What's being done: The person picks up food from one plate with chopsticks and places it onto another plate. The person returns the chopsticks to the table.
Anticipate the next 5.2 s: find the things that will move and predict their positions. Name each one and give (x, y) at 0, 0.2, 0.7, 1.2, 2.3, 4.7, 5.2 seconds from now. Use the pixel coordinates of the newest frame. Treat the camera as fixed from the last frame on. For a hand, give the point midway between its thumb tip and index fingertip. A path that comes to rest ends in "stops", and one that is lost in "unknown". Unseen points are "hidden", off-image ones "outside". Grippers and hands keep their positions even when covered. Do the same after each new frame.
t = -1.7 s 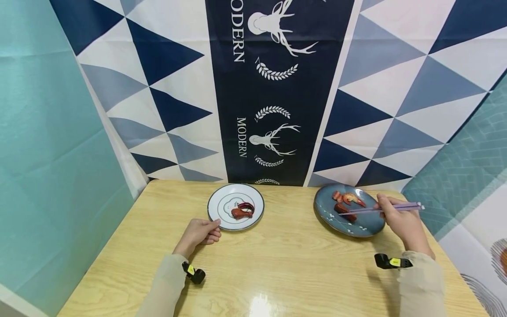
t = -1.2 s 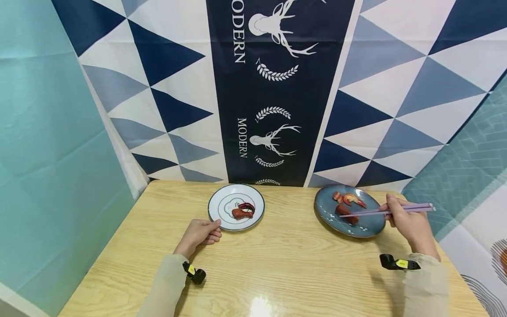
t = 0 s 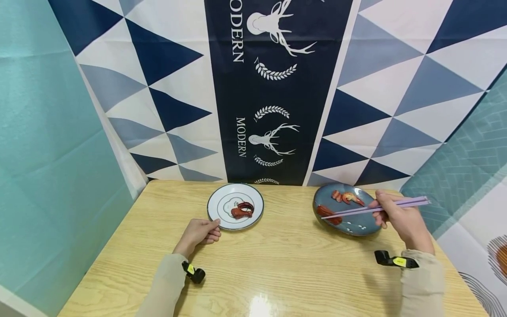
purple chopsticks: (377, 209) (373, 208) (362, 209) (354, 204) (333, 195) (292, 191) (286, 192)
brown rib piece: (329, 215) (324, 216) (316, 219) (310, 216) (294, 206) (261, 202) (258, 199)
right hand: (380, 201) (377, 202) (365, 202) (358, 198) (338, 190) (296, 188) (291, 187)

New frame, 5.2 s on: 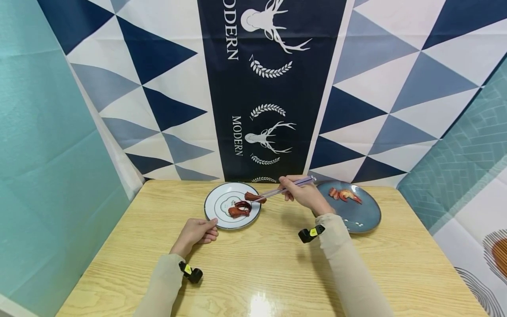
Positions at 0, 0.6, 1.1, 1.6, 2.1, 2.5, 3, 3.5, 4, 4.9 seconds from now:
purple chopsticks: (283, 190) (279, 189) (274, 191) (269, 192) (267, 192) (265, 191) (263, 191) (265, 192) stops
brown rib piece: (255, 198) (254, 196) (253, 197) (250, 196) (248, 195) (246, 195) stops
right hand: (287, 186) (283, 185) (279, 187) (273, 189) (271, 189) (267, 189) (266, 189) (268, 191) (270, 190) (268, 194)

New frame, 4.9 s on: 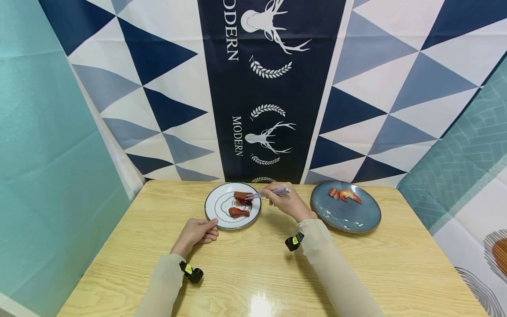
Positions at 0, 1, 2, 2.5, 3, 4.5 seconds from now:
purple chopsticks: (267, 194) (291, 197) (331, 197) (360, 198) (384, 201) (403, 199)
right hand: (268, 194) (296, 192) (338, 191) (366, 191) (388, 193) (404, 191)

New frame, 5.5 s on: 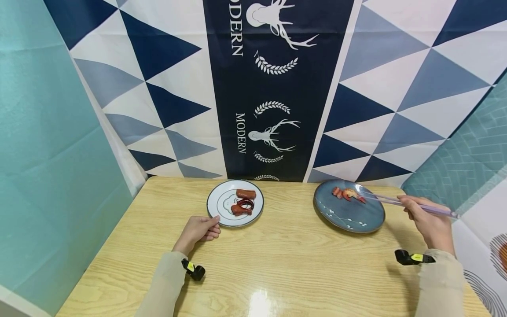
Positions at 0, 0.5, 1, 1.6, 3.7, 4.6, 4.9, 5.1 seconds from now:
purple chopsticks: (405, 203) (398, 205) (392, 203) (391, 202) (397, 200) (393, 200) (390, 201) (388, 202)
orange shrimp: (353, 194) (353, 194) (353, 194) (350, 195) (342, 202) (337, 203) stops
right hand: (409, 197) (401, 199) (393, 198) (394, 194) (400, 195) (396, 195) stops

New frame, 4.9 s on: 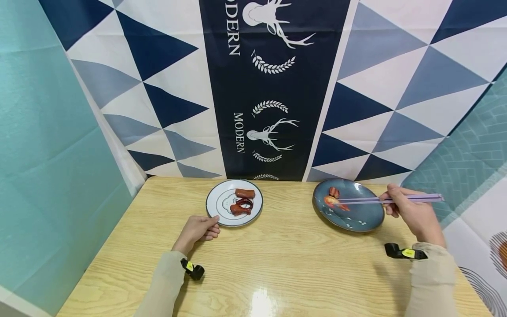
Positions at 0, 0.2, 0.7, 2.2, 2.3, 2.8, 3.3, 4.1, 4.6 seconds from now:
purple chopsticks: (389, 200) (387, 201) (386, 200) (383, 195) (383, 195) (379, 196) (376, 195) (371, 195) (366, 195)
orange shrimp: (334, 203) (333, 203) (332, 203) (328, 201) (328, 201) (325, 201) (322, 201) (319, 202) (315, 201)
right hand: (393, 195) (392, 195) (391, 194) (387, 190) (387, 190) (383, 189) (380, 189) (376, 190) (371, 190)

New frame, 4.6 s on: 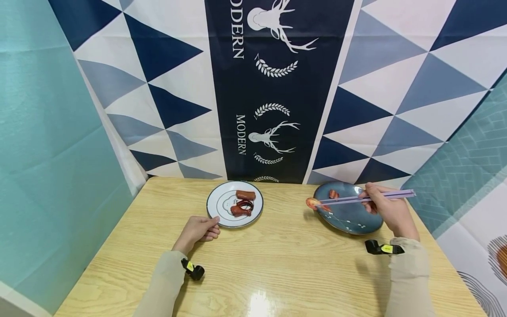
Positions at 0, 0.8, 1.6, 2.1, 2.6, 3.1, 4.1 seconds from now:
purple chopsticks: (366, 198) (359, 197) (353, 196) (351, 195) (350, 195) (348, 194) (341, 194)
orange shrimp: (315, 203) (310, 203) (306, 203) (304, 203) (303, 203) (301, 203) (296, 203)
right hand: (371, 193) (365, 192) (359, 191) (357, 190) (356, 189) (354, 189) (347, 188)

